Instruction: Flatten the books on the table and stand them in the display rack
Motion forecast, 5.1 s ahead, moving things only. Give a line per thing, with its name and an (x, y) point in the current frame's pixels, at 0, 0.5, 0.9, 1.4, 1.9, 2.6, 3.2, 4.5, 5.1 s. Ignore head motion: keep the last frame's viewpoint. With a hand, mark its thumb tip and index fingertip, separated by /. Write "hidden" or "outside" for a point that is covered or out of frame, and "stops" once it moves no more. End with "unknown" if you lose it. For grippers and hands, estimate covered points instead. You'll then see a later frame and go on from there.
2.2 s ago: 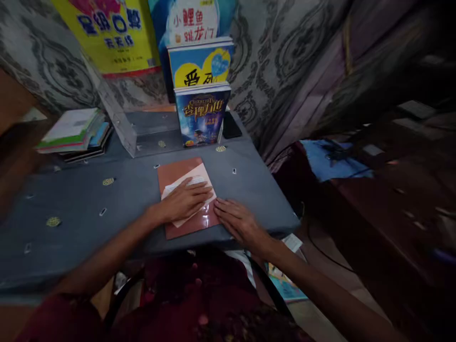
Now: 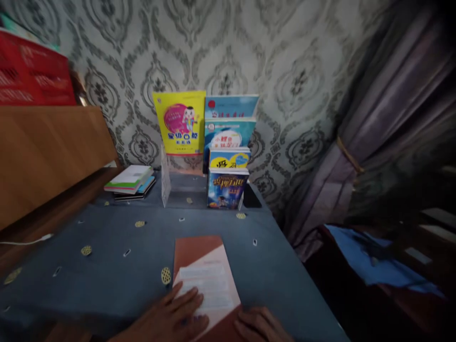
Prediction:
reddish-brown picture book: (205, 290) (206, 249) (203, 231) (194, 220) (173, 134) (176, 141) (180, 147) (182, 148) (179, 150)
left hand: (187, 334)/(208, 316) (176, 252)/(187, 234) (175, 232)/(186, 228) (176, 232)/(179, 218) (156, 146)/(157, 139) (165, 150)/(164, 144) (164, 147)/(165, 150) (163, 146)/(161, 152) (141, 187)/(137, 182)
right hand: outside/(233, 319) (232, 256)/(223, 243) (217, 244)/(211, 233) (217, 231)/(212, 223) (197, 144)/(197, 147) (195, 147)/(193, 148) (197, 148)/(198, 123) (193, 163)/(187, 150) (192, 170)/(185, 158)

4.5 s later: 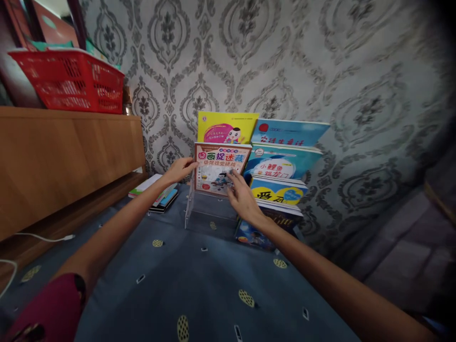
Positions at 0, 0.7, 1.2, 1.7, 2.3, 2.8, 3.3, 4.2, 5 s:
thin white booklet: (148, 183) (156, 183) (156, 189) (160, 261) (213, 287) (231, 296) (225, 295) stops
left hand: (198, 164)/(194, 169) (164, 200)/(160, 193) (150, 203)/(157, 201) (185, 270)/(180, 274) (201, 295)/(201, 275) (205, 282)/(208, 268) (205, 284)/(209, 268) (186, 319)/(202, 303) (194, 340)/(201, 323)
right hand: (229, 189)/(223, 172) (228, 198)/(221, 182) (221, 239)/(211, 227) (203, 259)/(197, 253) (242, 276)/(234, 258) (213, 286)/(205, 264) (241, 284)/(236, 262) (240, 283)/(236, 262) outside/(246, 299)

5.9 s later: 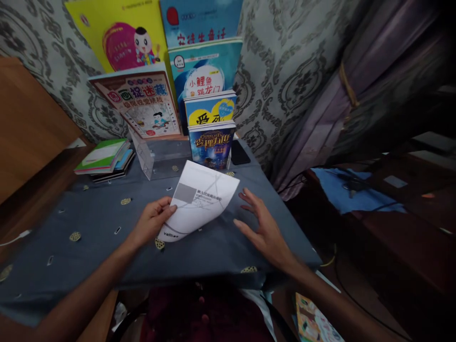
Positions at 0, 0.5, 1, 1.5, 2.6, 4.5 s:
thin white booklet: (197, 199) (196, 212) stops
left hand: (179, 207)/(182, 210) (176, 212)/(174, 209) (176, 196)/(178, 186) (177, 196)/(179, 187) (170, 247)/(184, 232) (192, 233)/(193, 211)
right hand: (235, 221)/(244, 190) (218, 219)/(213, 203) (185, 203)/(175, 192) (205, 192)/(200, 183) (205, 193)/(200, 184) (168, 246)/(168, 213)

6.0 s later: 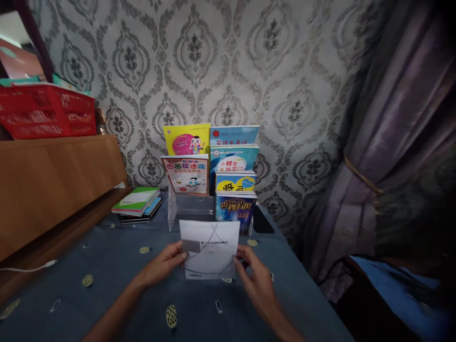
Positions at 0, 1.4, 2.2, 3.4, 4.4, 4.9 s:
thin white booklet: (209, 250) (185, 186) (187, 174) (187, 176) (186, 182) (188, 180)
left hand: (191, 256)/(199, 256) (169, 194)/(173, 193) (172, 176)/(174, 177) (173, 180)/(173, 180) (170, 189)/(170, 189) (145, 213)/(139, 205)
right hand: (232, 256)/(227, 251) (201, 194)/(201, 197) (203, 172)/(199, 170) (201, 183)/(206, 164) (175, 212)/(174, 195) unknown

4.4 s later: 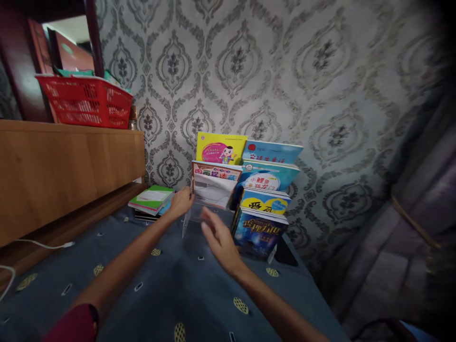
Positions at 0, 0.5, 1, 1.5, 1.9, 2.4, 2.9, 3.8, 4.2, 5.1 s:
green picture book: (152, 197) (153, 197) (153, 201) (160, 235) (173, 271) (176, 274) (212, 314) (237, 320) stops
left hand: (191, 195)/(190, 194) (161, 213)/(155, 204) (147, 216)/(150, 215) (176, 240)/(174, 237) (161, 246)/(163, 242) (161, 250)/(164, 242) (201, 272)/(206, 264) (213, 261)/(215, 259) (212, 261)/(212, 263) (219, 271)/(217, 269)

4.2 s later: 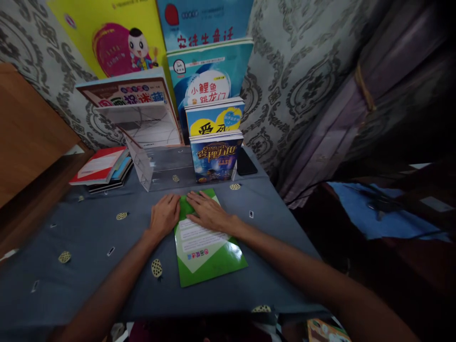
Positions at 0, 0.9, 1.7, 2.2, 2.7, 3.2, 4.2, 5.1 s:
left hand: (178, 202)/(181, 202) (187, 207)/(186, 205) (215, 209)/(225, 202) (221, 224)/(231, 216) (227, 254)/(245, 248) (224, 259)/(242, 253) (181, 202)/(192, 196) (181, 203)/(188, 196)
right hand: (187, 217)/(183, 200) (214, 194)/(206, 190) (215, 189)/(209, 192) (214, 192)/(211, 197) (213, 193)/(209, 195) unknown

